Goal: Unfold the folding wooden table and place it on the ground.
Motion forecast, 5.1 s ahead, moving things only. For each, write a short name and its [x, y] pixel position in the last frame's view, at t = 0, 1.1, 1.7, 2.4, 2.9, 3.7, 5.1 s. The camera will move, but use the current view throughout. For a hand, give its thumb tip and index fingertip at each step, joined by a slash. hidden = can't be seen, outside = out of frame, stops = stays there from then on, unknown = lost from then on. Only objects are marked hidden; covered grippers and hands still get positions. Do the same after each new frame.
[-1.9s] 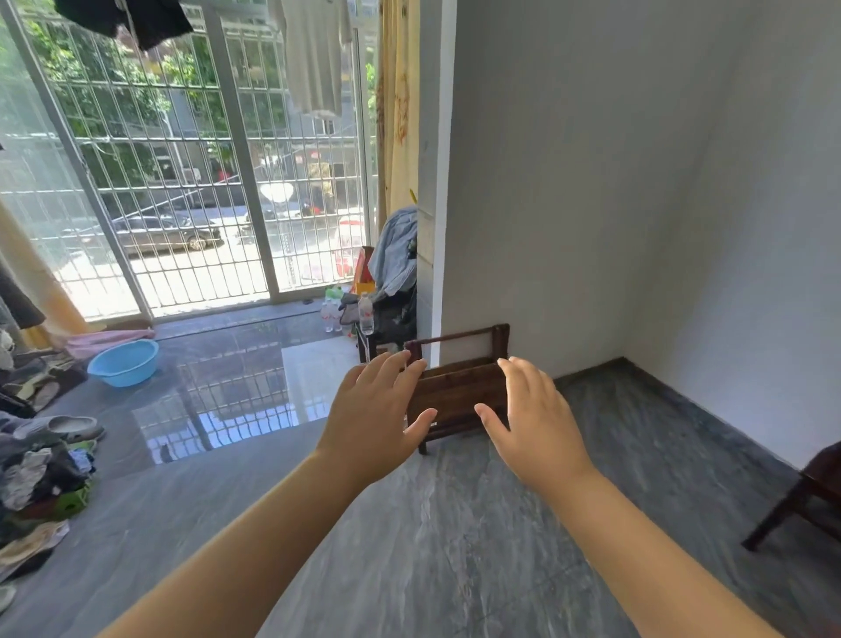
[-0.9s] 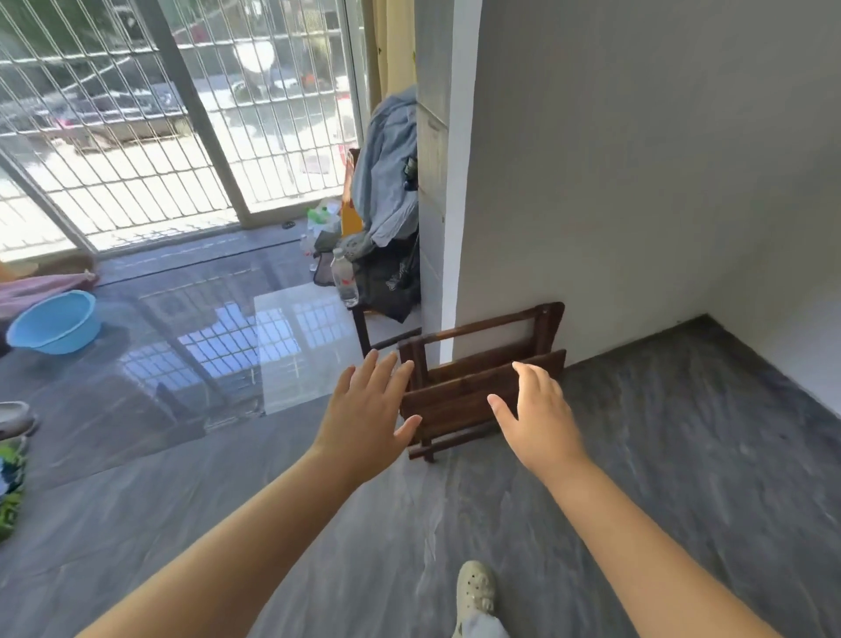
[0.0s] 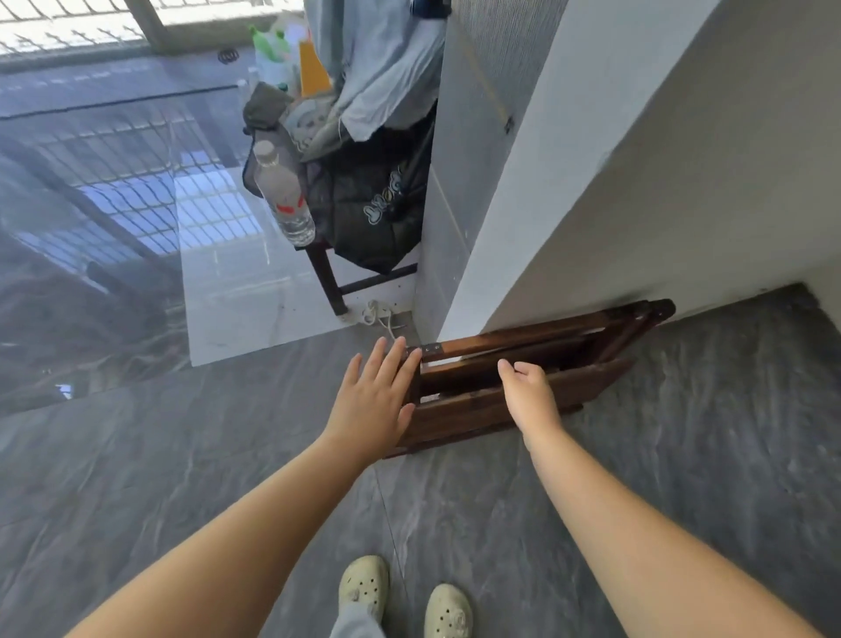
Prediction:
folding wooden table: [526, 362] [551, 388] [552, 439] [462, 594] outside outside outside
left hand: [416, 397]/[416, 342] [390, 435]/[421, 385] [407, 554]/[437, 503] outside outside outside outside
right hand: [502, 358]/[511, 363] [493, 391]/[511, 389] [505, 507]/[526, 494] outside outside outside outside

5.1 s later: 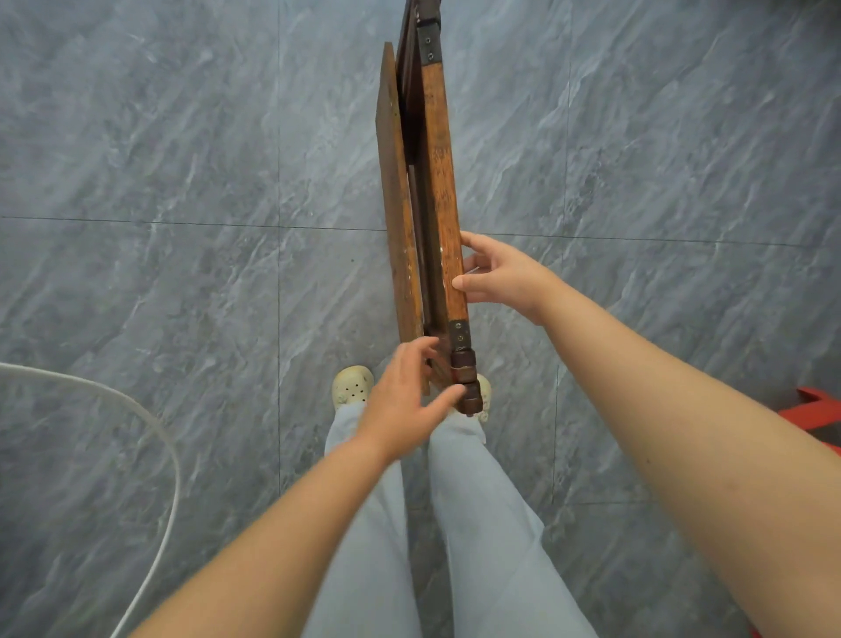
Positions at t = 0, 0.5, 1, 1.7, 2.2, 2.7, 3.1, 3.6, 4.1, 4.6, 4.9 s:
folding wooden table: [423, 210] [432, 218] [442, 222] [451, 225] [406, 222] [318, 219] [303, 223] [298, 234] [285, 244] [274, 256] [281, 255]
left hand: [462, 386]/[437, 339] [422, 346]/[442, 312] [417, 334]/[444, 307] [449, 340]/[446, 312] [413, 347]/[402, 316] [383, 357]/[362, 328] [400, 349]/[344, 331] [413, 342]/[352, 333] [395, 339]/[346, 342] [379, 340]/[389, 311] [379, 327]/[394, 303]
right hand: [454, 284]/[443, 239] [465, 277]/[461, 248] [486, 276]/[479, 246] [504, 273]/[498, 246] [500, 275]/[492, 247] [483, 276]/[479, 242] [483, 275]/[479, 243] [422, 285]/[421, 253] [393, 286]/[390, 256] [375, 292]/[371, 262] [386, 276]/[376, 264]

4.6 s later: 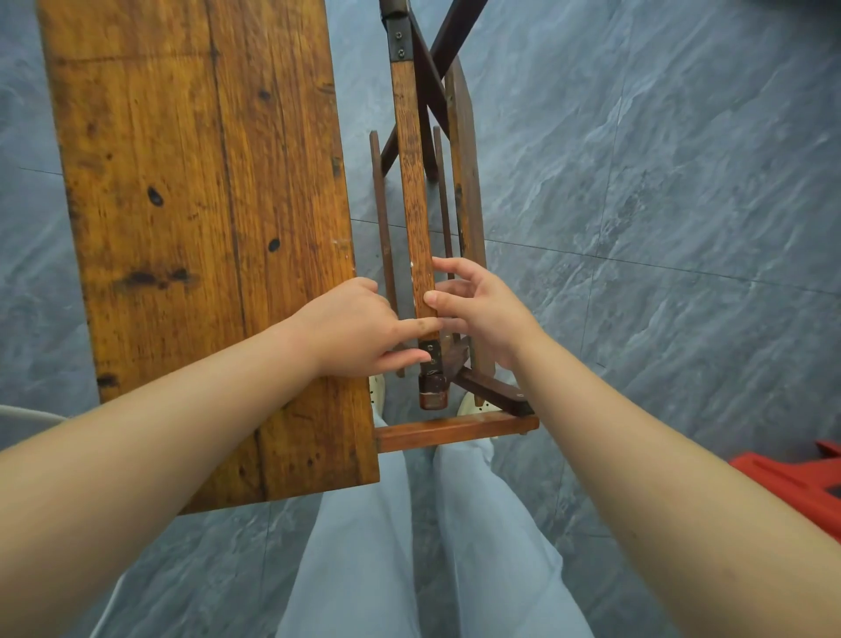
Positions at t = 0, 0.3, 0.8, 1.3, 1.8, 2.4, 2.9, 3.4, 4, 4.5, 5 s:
folding wooden table: [322, 243] [329, 243] [321, 254] [334, 248] [382, 231] [437, 227] [467, 228] [463, 215] [445, 179] [459, 199] [454, 208]
left hand: [426, 349]/[436, 318] [428, 334]/[442, 309] [418, 334]/[435, 314] [431, 337]/[426, 328] [444, 342]/[424, 338] [449, 346]/[418, 339] [467, 340]/[410, 335] [475, 341]/[424, 321] [440, 298]/[394, 291] [466, 329]/[425, 313] [426, 368]/[414, 335]
right hand: [427, 295]/[425, 262] [440, 280]/[428, 265] [487, 337]/[451, 314] [497, 328]/[469, 311] [537, 333]/[507, 314] [545, 338]/[581, 326] [512, 344]/[555, 330] [509, 353]/[534, 324] [466, 334]/[494, 297] [479, 341]/[500, 301] [472, 381]/[485, 326]

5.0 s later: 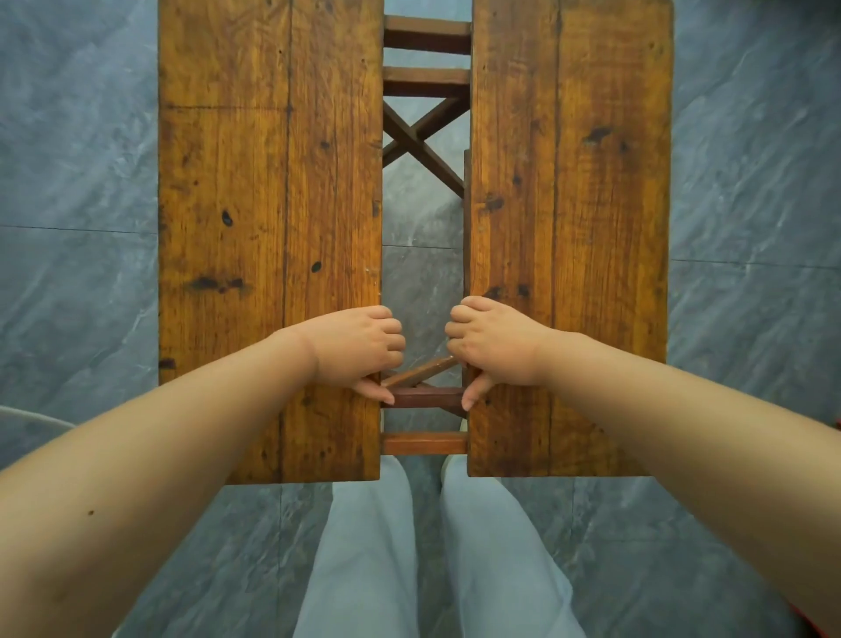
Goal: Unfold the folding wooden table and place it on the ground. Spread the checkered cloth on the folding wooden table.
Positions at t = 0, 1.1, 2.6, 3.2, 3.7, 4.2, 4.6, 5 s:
folding wooden table: [420, 230] [403, 241] [407, 291] [426, 308] [429, 313] [438, 354] stops
left hand: [407, 397]/[394, 363] [386, 378]/[367, 285] [345, 413]/[263, 349] [354, 423]/[278, 358] [359, 422]/[286, 364] [628, 499]/[603, 321] unknown
right hand: [456, 406]/[466, 346] [464, 398]/[458, 331] [506, 406]/[570, 349] [513, 423]/[581, 372] [524, 419]/[585, 369] [830, 559]/outside unknown

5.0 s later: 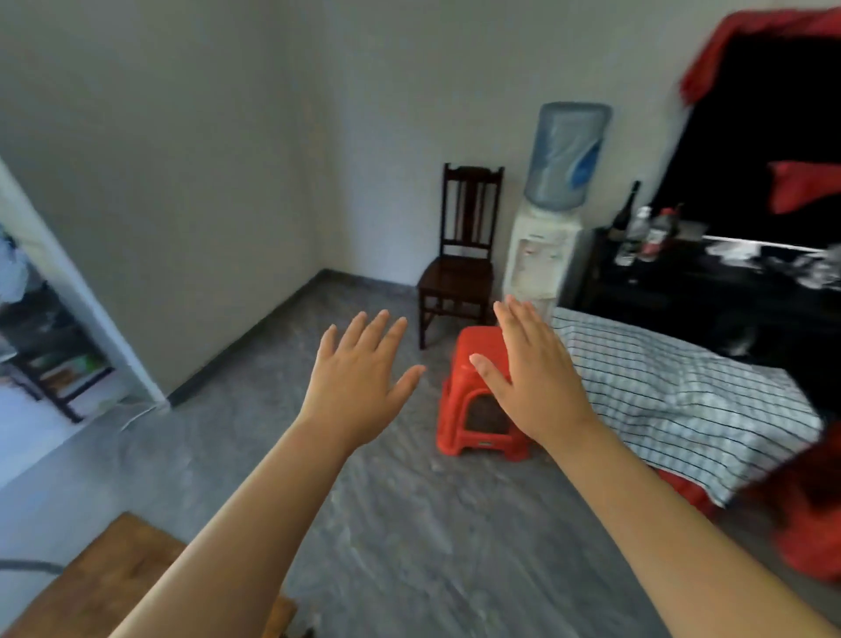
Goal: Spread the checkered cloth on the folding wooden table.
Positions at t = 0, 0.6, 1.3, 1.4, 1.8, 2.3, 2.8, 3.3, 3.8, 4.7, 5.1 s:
white checkered cloth: [677, 395] [677, 395] [677, 395] [677, 395] [677, 395] [677, 395] [677, 395] [677, 395] [681, 377] [678, 370] [671, 369]
left hand: [421, 365]/[401, 314] [762, 380]/[722, 339] [829, 356]/[818, 330] outside outside [820, 370]/[806, 353] [792, 404]/[779, 391] [778, 417]/[762, 406] [788, 411]/[765, 405] [814, 396]/[799, 393] [797, 388]/[790, 391]
right hand: [474, 353]/[499, 304] [821, 399]/outside outside outside outside [840, 366]/outside [811, 404]/[816, 399] [808, 415]/[815, 410] [832, 413]/[817, 401] [812, 390]/[808, 390] [805, 393]/[798, 385]

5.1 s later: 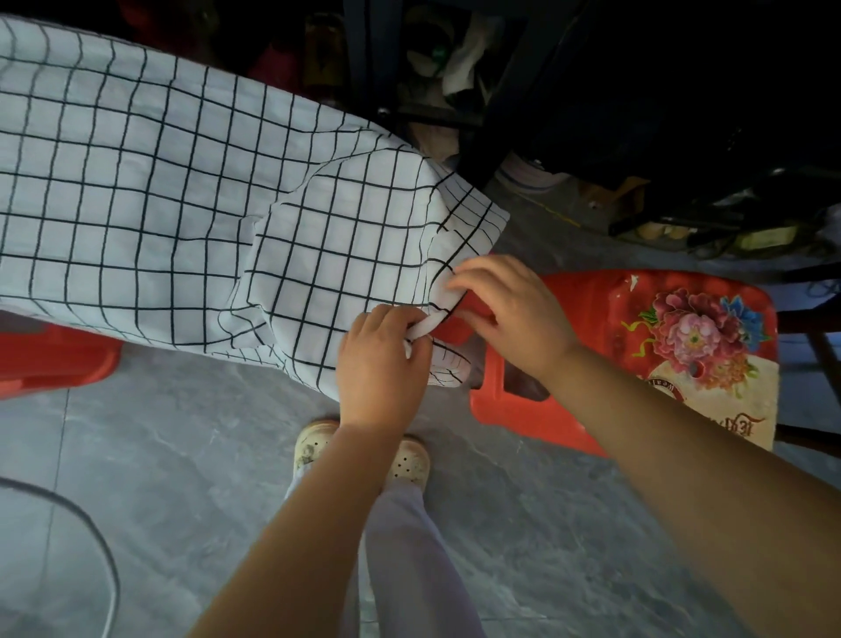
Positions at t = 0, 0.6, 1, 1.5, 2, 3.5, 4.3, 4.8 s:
white checkered cloth: [223, 217] [182, 216] [179, 209] [29, 331] outside outside outside outside
left hand: [421, 331]/[420, 320] [268, 352]/[270, 331] outside unknown
right hand: [462, 310]/[453, 284] [395, 226]/[378, 217] unknown

